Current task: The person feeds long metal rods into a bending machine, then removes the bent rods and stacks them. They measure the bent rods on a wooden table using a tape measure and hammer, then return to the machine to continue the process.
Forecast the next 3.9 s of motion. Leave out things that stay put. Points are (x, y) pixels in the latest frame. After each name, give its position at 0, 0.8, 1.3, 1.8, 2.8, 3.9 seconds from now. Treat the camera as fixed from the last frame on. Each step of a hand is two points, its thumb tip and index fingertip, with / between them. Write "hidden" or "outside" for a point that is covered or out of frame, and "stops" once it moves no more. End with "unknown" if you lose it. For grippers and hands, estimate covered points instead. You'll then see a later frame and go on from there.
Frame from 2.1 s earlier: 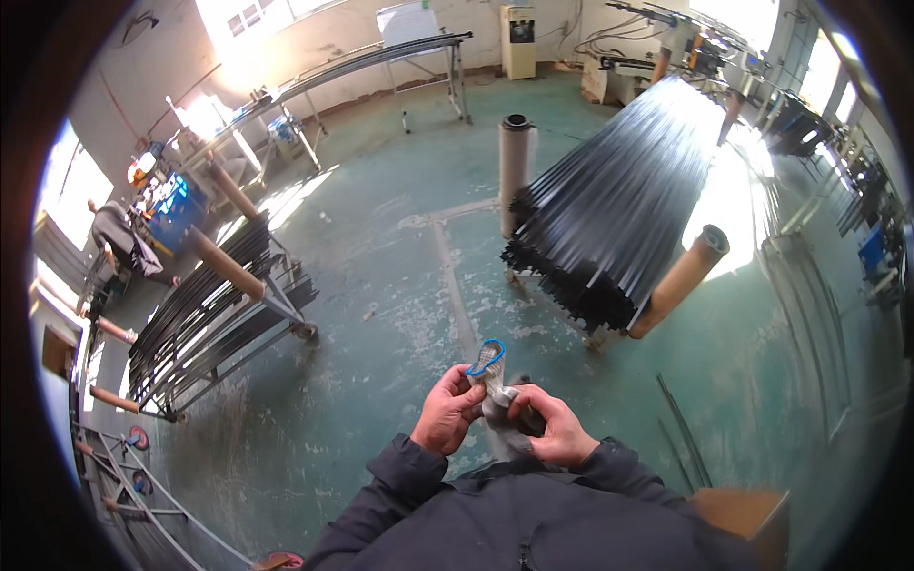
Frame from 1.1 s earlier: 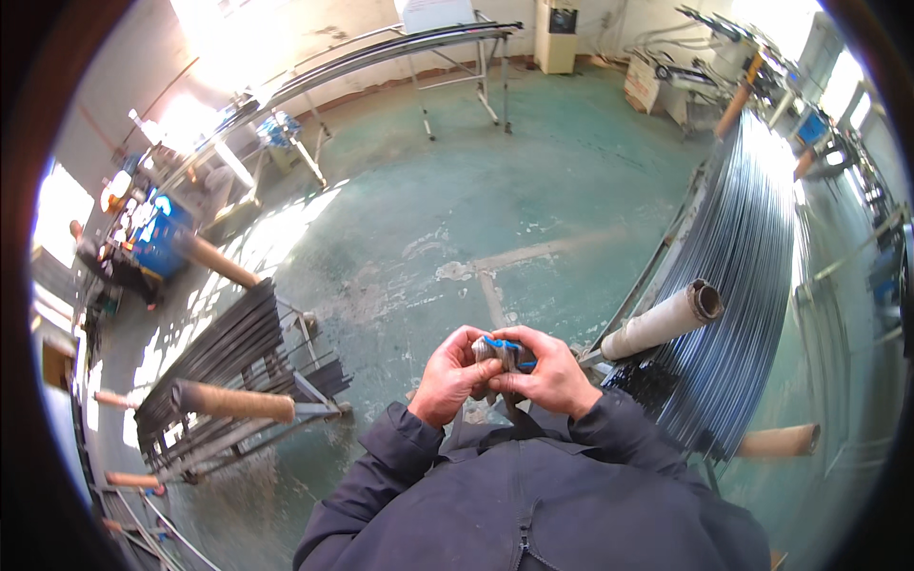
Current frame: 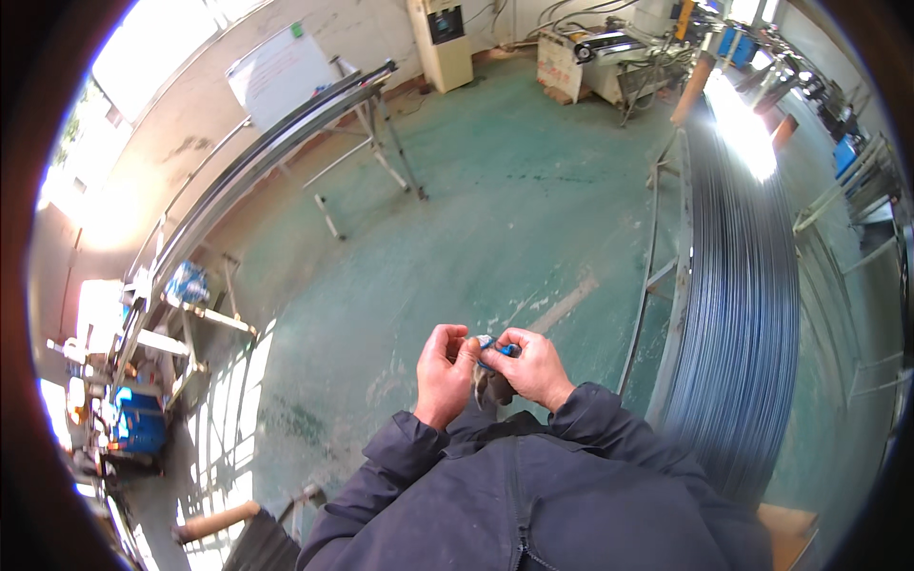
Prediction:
left hand: (475, 344)/(469, 337) (501, 187)/(506, 189) (508, 124)/(511, 125) (525, 61)/(531, 65) (532, 50)/(538, 53) outside
right hand: (485, 355)/(498, 355) (518, 158)/(521, 163) (512, 98)/(514, 101) (524, 38)/(527, 40) (542, 25)/(543, 26) (525, 14)/(530, 18)

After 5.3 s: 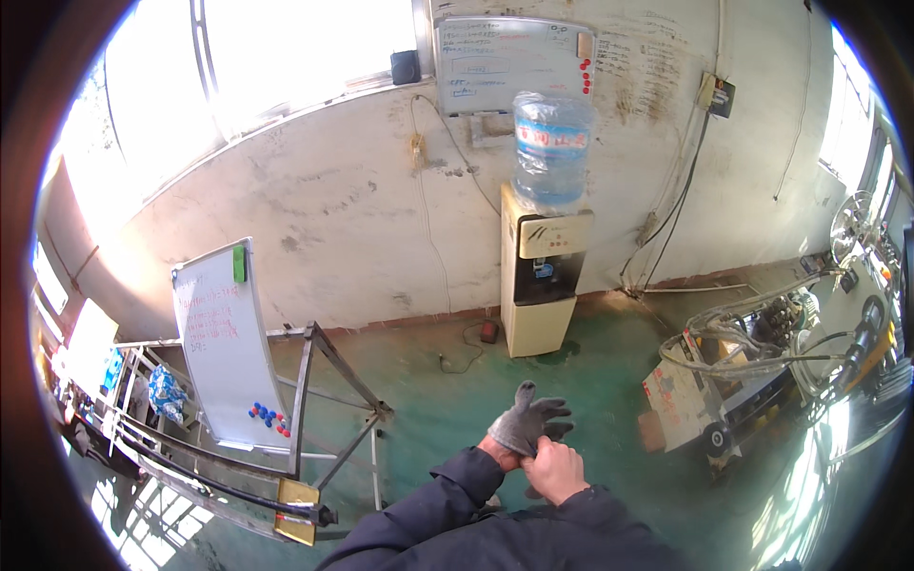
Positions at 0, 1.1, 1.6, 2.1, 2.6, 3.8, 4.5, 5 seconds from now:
left hand: (528, 384)/(566, 403) (451, 249)/(455, 251) (446, 272)/(447, 274) (443, 276)/(448, 278) (442, 277)/(446, 281) (396, 317)/(402, 324) (401, 302)/(409, 311) (444, 283)/(451, 286)
right hand: (527, 457)/(540, 455) (443, 246)/(436, 230) (428, 230)/(430, 227) (414, 243)/(421, 245) (428, 261)/(430, 263) (415, 55)/(412, 50) (423, 74)/(423, 71) (437, 248)/(443, 251)

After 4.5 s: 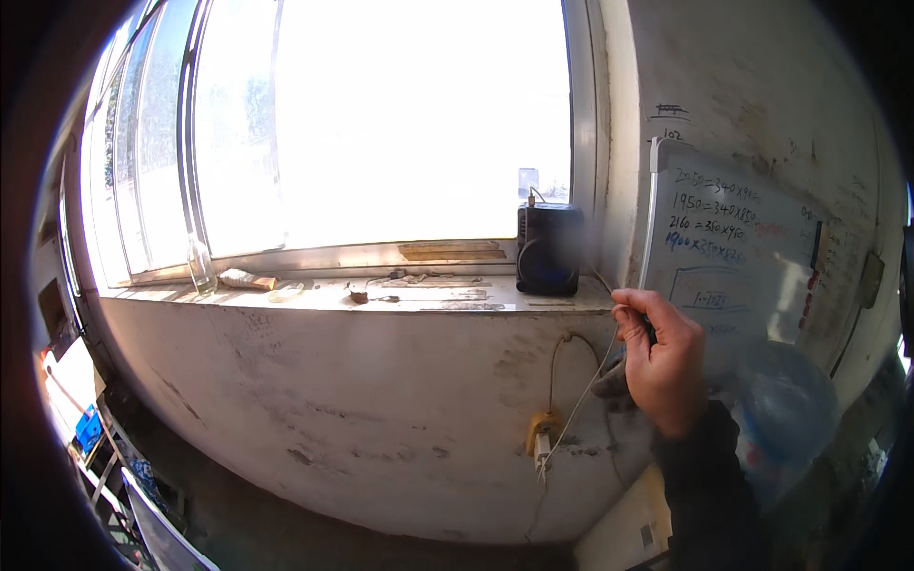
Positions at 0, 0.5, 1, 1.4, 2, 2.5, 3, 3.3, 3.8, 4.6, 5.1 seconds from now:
right hand: (622, 312)/(622, 300) outside outside unknown

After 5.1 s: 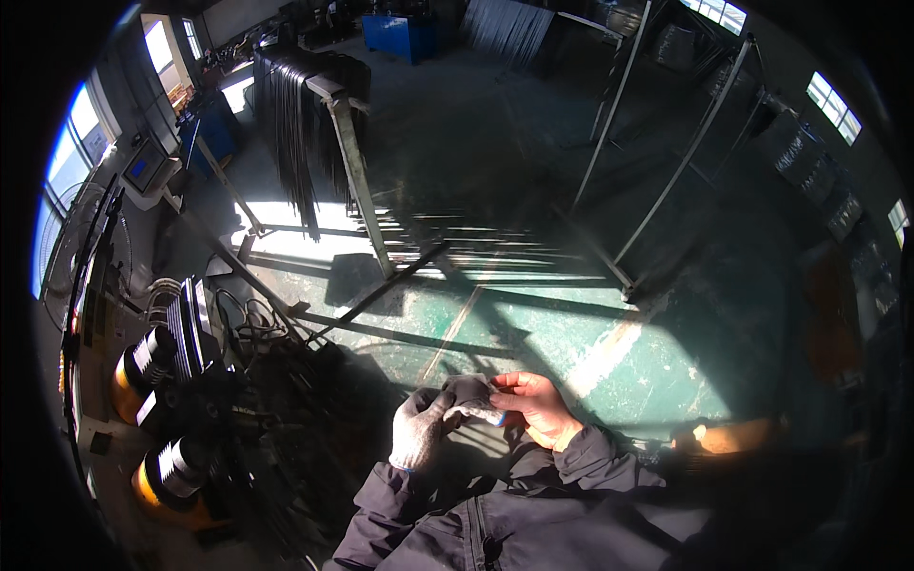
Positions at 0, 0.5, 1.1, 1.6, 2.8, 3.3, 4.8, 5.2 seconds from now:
left hand: (448, 393)/(450, 400) (534, 283)/(528, 292) (529, 189)/(526, 212) (495, 200)/(499, 199) (456, 244)/(457, 249) (448, 254)/(449, 263) (442, 225)/(447, 236) (452, 214)/(454, 228)
right hand: (494, 396)/(491, 384) (526, 276)/(518, 275) (529, 202)/(530, 200) (500, 178)/(503, 180) (463, 241)/(461, 240) (424, 267)/(421, 274) (397, 261)/(391, 272) (396, 247)/(393, 267)

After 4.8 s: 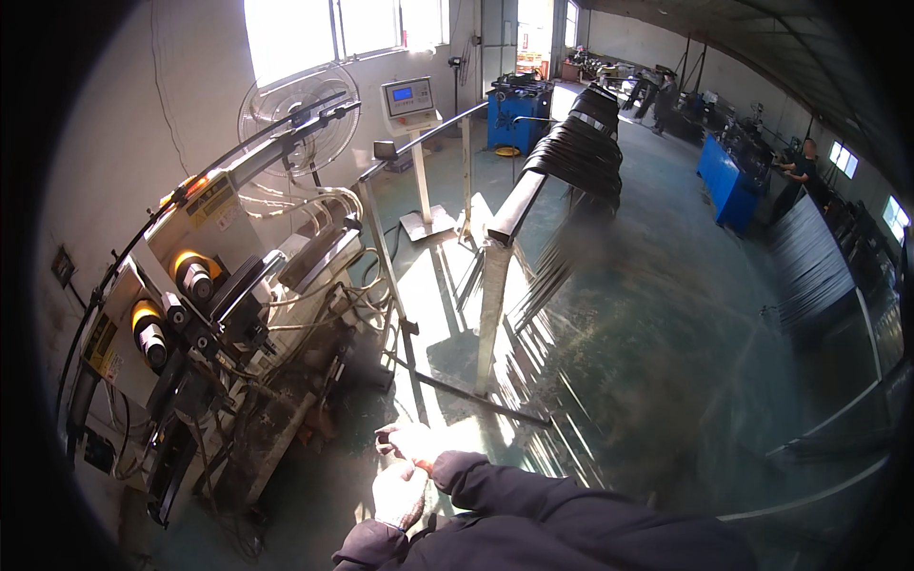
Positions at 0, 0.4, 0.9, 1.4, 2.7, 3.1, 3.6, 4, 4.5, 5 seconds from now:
left hand: (423, 471)/(418, 480) (445, 475)/(437, 481) (441, 470)/(430, 479) (426, 445)/(422, 439) (474, 452)/(475, 448) (463, 433)/(447, 427) (434, 436)/(429, 436) (434, 464)/(424, 456) (357, 568)/(356, 566) unknown
right hand: (388, 436)/(378, 434) (397, 429)/(393, 431) (417, 410)/(410, 399) (410, 397)/(436, 362) (439, 410)/(439, 398) (447, 374)/(435, 376) (422, 379)/(413, 376) (392, 382)/(381, 371) (266, 496)/(264, 497) outside

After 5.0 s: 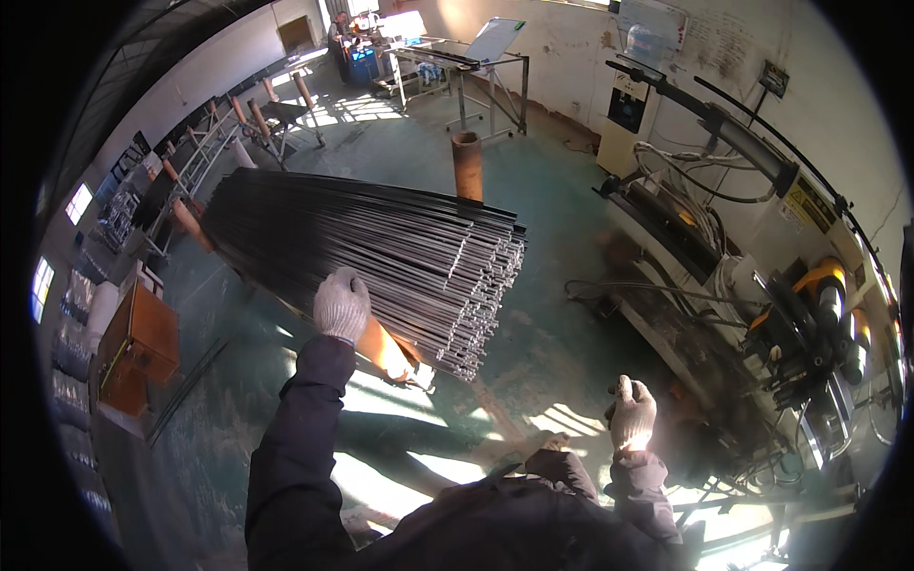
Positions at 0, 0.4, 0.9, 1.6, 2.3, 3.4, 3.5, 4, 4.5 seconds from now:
bunch of long metal rods: hidden hidden hidden (354, 223) (351, 213) (667, 347) (704, 350) (774, 320) (789, 311)
left hand: (358, 280)/(353, 280) (350, 280)/(344, 281) (349, 294)/(348, 296) (354, 285)/(351, 288) (354, 275)/(353, 280) (502, 199)/(510, 203) (549, 175)/(554, 183) (699, 174)/(701, 178) (693, 184)/(699, 196)
right hand: (623, 378)/(613, 390) (492, 287)/(501, 265) (437, 255)/(442, 249) (434, 265)/(442, 262) (437, 247)/(447, 268) (756, 434)/(756, 431) (780, 447)/(785, 440) (806, 406)/(803, 397) (831, 383)/(830, 376)

